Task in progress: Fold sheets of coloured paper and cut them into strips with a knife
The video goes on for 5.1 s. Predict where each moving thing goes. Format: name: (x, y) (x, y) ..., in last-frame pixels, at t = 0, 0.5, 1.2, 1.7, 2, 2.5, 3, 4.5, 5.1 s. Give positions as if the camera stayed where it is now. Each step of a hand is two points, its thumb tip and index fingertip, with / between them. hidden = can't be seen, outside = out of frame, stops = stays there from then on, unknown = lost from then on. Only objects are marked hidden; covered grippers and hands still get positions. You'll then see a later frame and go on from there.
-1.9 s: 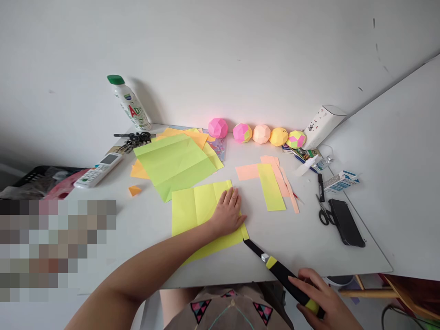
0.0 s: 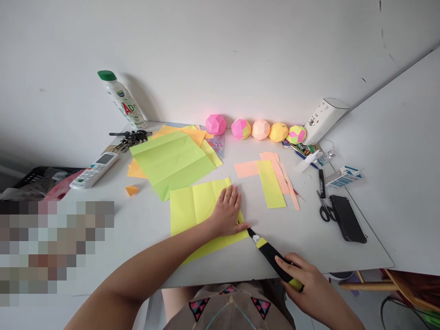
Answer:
black and yellow utility knife: (272, 257) (271, 253) (266, 243) (267, 242) (265, 235) (264, 233) (262, 228) (251, 202) (251, 202)
left hand: (251, 225)/(241, 194) (241, 209)/(241, 193) (241, 209)/(242, 193) unknown
right hand: (287, 279)/(272, 259) (286, 276)/(271, 255) (282, 263)/(268, 245) (282, 262)/(268, 244) (279, 254)/(267, 237) (279, 252)/(266, 235) (276, 248)/(264, 231) (263, 219)/(253, 205) (261, 215)/(251, 202)

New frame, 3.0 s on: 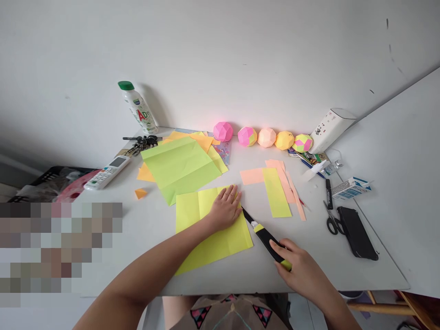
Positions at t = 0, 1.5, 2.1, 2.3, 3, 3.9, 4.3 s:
black and yellow utility knife: (266, 238) (256, 210) (255, 210) (251, 203) (313, 194) (313, 202) (313, 202)
left hand: (242, 208)/(240, 193) (244, 209)/(239, 188) (243, 209)/(237, 189) (243, 210)/(237, 189) (233, 199)/(232, 186) (233, 196)/(230, 186) (232, 195)/(228, 188)
right hand: (281, 260)/(268, 241) (268, 228)/(257, 213) (265, 224)/(255, 210) (262, 219)/(253, 205) (313, 208)/(317, 197) (248, 214)/(249, 211) (254, 212)/(251, 214)

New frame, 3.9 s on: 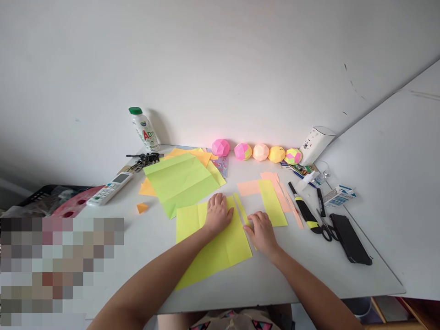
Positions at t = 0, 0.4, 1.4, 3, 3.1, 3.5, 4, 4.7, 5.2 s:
creased yellow paper sheet: (212, 242) (211, 243) (213, 243) (226, 247) (225, 246) (224, 247) (223, 245) (225, 242) (224, 240)
thin yellow paper strip: (243, 212) (244, 216) (289, 217) stops
left hand: (231, 208)/(228, 198) (230, 207)/(226, 200) (223, 207)/(226, 196) (234, 232)/(232, 209) (228, 223)/(229, 205) (229, 218)/(236, 208) (234, 218)/(237, 209) (232, 216)/(235, 206) (232, 213)/(236, 208)
right hand: (246, 225)/(246, 222) (252, 223)/(249, 224) (257, 219)/(257, 219) (244, 238)/(238, 226) (238, 247)/(234, 231) (237, 248)/(235, 235) (236, 247)/(236, 234) (289, 240)/(283, 237) (305, 217)/(307, 209)

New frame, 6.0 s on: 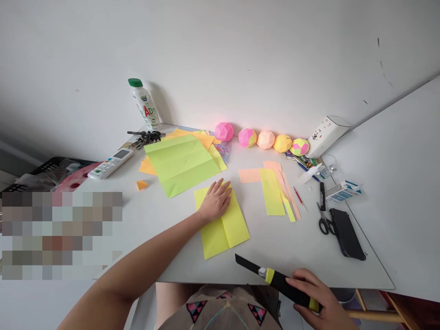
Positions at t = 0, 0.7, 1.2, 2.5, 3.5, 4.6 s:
black and yellow utility knife: (282, 282) (275, 270) (273, 271) (268, 264) (270, 252) (262, 234)
left hand: (229, 197)/(232, 191) (230, 198)/(232, 191) (234, 205)/(233, 194) (244, 212)/(236, 194) (244, 212)/(236, 194) (240, 212)/(240, 196)
right hand: (296, 299)/(285, 278) (289, 287)/(279, 270) (285, 292)/(276, 270) (278, 285)/(268, 264) (282, 271)/(270, 254) (273, 250)/(264, 235)

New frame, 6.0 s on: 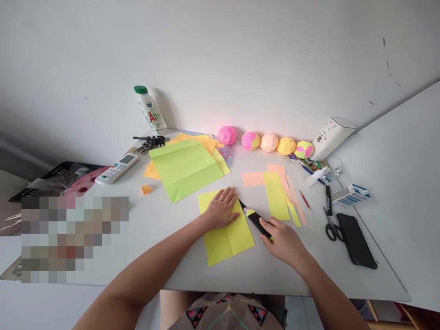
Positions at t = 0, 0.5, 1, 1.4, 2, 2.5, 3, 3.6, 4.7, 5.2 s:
black and yellow utility knife: (256, 221) (254, 215) (252, 212) (250, 210) (248, 202) (301, 202) (306, 208) stops
wide yellow paper strip: hidden hidden hidden hidden hidden (240, 222) (243, 222) (245, 217) (274, 192) (273, 192)
left hand: (240, 212)/(237, 194) (240, 214)/(235, 194) (240, 214)/(235, 196) (240, 215)/(237, 196) (240, 214)/(237, 196) (227, 195)/(228, 187) (230, 199)/(224, 190) (231, 193)/(228, 190) unknown
right hand: (265, 233)/(258, 220) (262, 228)/(256, 215) (260, 224)/(254, 211) (258, 221)/(252, 209) (256, 214)/(252, 202) (306, 211)/(307, 205) (255, 221)/(257, 214) (256, 220)/(260, 227) (289, 202)/(289, 194) (284, 204)/(283, 198)

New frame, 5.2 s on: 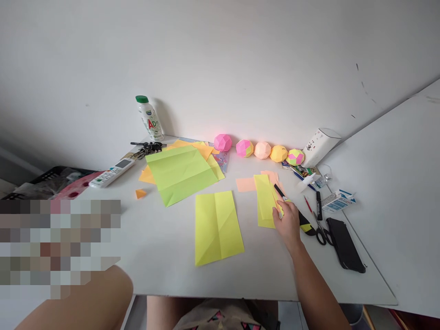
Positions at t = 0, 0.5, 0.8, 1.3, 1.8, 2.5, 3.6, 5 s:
black and yellow utility knife: (300, 215) (300, 215) (300, 215) (300, 215) (300, 215) (300, 215) (300, 215) (279, 279)
creased yellow paper sheet: (218, 226) (218, 226) (226, 227) (230, 228) (225, 227) (224, 226) (224, 225) (223, 222)
right hand: (275, 208)/(274, 202) (249, 222)/(246, 216) (249, 218)/(246, 214) (239, 229)/(233, 214) (223, 258)/(223, 225) (223, 251)/(223, 226) (239, 273)/(234, 250) (299, 299)/(289, 277)

